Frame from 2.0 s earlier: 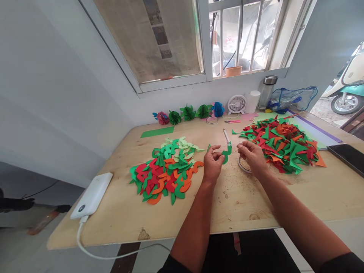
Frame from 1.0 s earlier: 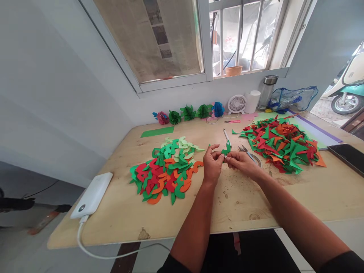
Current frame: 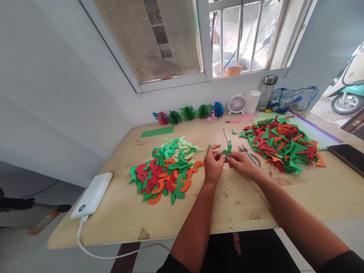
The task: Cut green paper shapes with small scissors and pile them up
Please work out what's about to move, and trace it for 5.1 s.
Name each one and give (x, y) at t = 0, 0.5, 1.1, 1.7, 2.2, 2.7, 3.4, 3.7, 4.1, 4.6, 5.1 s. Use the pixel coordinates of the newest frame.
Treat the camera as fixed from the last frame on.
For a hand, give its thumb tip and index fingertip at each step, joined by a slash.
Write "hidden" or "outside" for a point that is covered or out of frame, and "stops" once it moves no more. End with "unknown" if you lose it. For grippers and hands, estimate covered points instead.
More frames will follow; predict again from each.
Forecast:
right hand: (227, 160)/(231, 167) (228, 160)/(231, 166) (228, 159)/(231, 165) (228, 154)/(229, 160) (230, 152)/(230, 157) (232, 150)/(230, 155) (231, 150)/(230, 156) (230, 151)/(231, 157) (229, 154)/(229, 161) (227, 158)/(230, 165) (227, 159)/(230, 166)

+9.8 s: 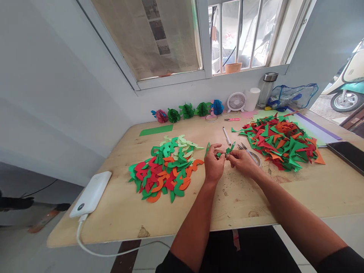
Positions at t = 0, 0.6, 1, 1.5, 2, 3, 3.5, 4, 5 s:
green wavy paper cutout: (230, 149) (228, 147) (230, 146) (230, 145) (231, 142) (229, 142) (229, 144) (232, 142) (226, 140)
left hand: (224, 156)/(222, 146) (224, 153)/(218, 145) (227, 153)/(221, 145) (225, 152)/(220, 145) (225, 153)/(220, 145) (225, 153)/(224, 145) (228, 153)/(228, 148) (230, 154)/(231, 149) (225, 151)/(221, 145)
right hand: (227, 157)/(232, 165) (225, 153)/(231, 161) (227, 151)/(233, 158) (229, 149)/(234, 156) (228, 151)/(234, 157) (232, 147)/(231, 149) (229, 150)/(228, 151) (229, 150)/(231, 153) (227, 151)/(230, 156)

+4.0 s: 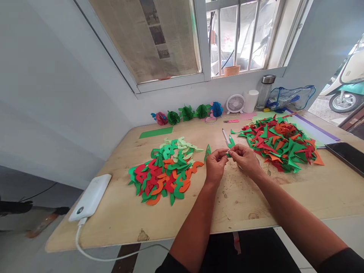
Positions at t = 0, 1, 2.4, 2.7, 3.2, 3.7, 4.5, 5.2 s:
left hand: (230, 155)/(230, 151) (225, 153)/(221, 147) (228, 152)/(227, 154) stops

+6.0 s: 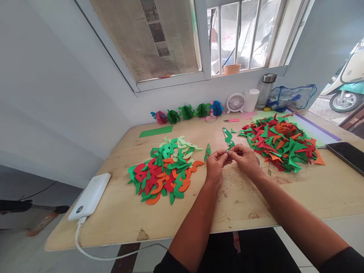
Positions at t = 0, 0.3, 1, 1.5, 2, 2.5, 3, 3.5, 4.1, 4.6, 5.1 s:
green wavy paper cutout: (229, 140) (228, 139) (229, 139) (229, 139) (229, 139) (228, 139) (226, 141) (227, 141) (229, 143) (236, 142) (240, 140)
left hand: (230, 152)/(228, 153) (230, 152)/(229, 152) (230, 152)/(228, 152) (230, 151)/(228, 153) (228, 151)/(227, 153) (225, 151)/(225, 153) (224, 150)/(225, 152) (230, 150)/(228, 154) (231, 153)/(230, 156) (205, 153)/(208, 152) (210, 156)/(213, 152)
right hand: (228, 152)/(230, 155) (228, 152)/(229, 155) (229, 152)/(230, 155) (229, 152)/(230, 155) (227, 152)/(228, 157) (229, 153)/(226, 156) (232, 148)/(231, 147) (230, 149)/(229, 154) (232, 148)/(231, 154) (238, 145)/(237, 150) (241, 143)/(239, 148)

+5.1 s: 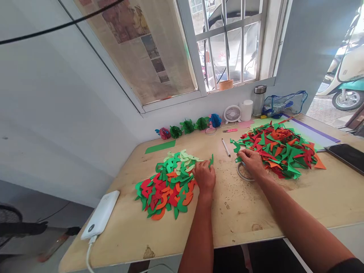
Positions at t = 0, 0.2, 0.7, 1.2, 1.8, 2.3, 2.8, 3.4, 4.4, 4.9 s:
green wavy paper cutout: (237, 149) (234, 151) (228, 157) (220, 169) (221, 170) (214, 163) (215, 161) (213, 164) stops
green wavy paper cutout: (212, 160) (214, 161) (214, 161) (206, 156) (231, 153) (229, 158) (225, 170) (232, 175) (231, 170) hidden
small dark scissors: (243, 160) (243, 160) (243, 160) (243, 160) hidden hidden hidden (242, 159) (244, 152) (251, 156)
thin white tape roll: (246, 171) (246, 171) (246, 171) (246, 171) (246, 171) (246, 171) (246, 171) (246, 171) (246, 172) (228, 155)
left hand: (211, 167)/(214, 163) (214, 165)/(216, 158) (210, 170)/(213, 163) (211, 161)/(204, 158) (228, 171)/(223, 160) (219, 166)/(221, 161) (225, 163)/(225, 167) (231, 171)/(234, 169) (245, 180)/(249, 180) (233, 167)/(236, 166)
right hand: (238, 153)/(238, 157) (236, 154)/(236, 160) (230, 159)/(230, 164) (225, 162)/(222, 162) (232, 155)/(232, 160) (229, 158)/(231, 163) (232, 158)/(232, 164) (242, 161)/(243, 157) (242, 148)/(246, 153) (246, 145)/(246, 147)

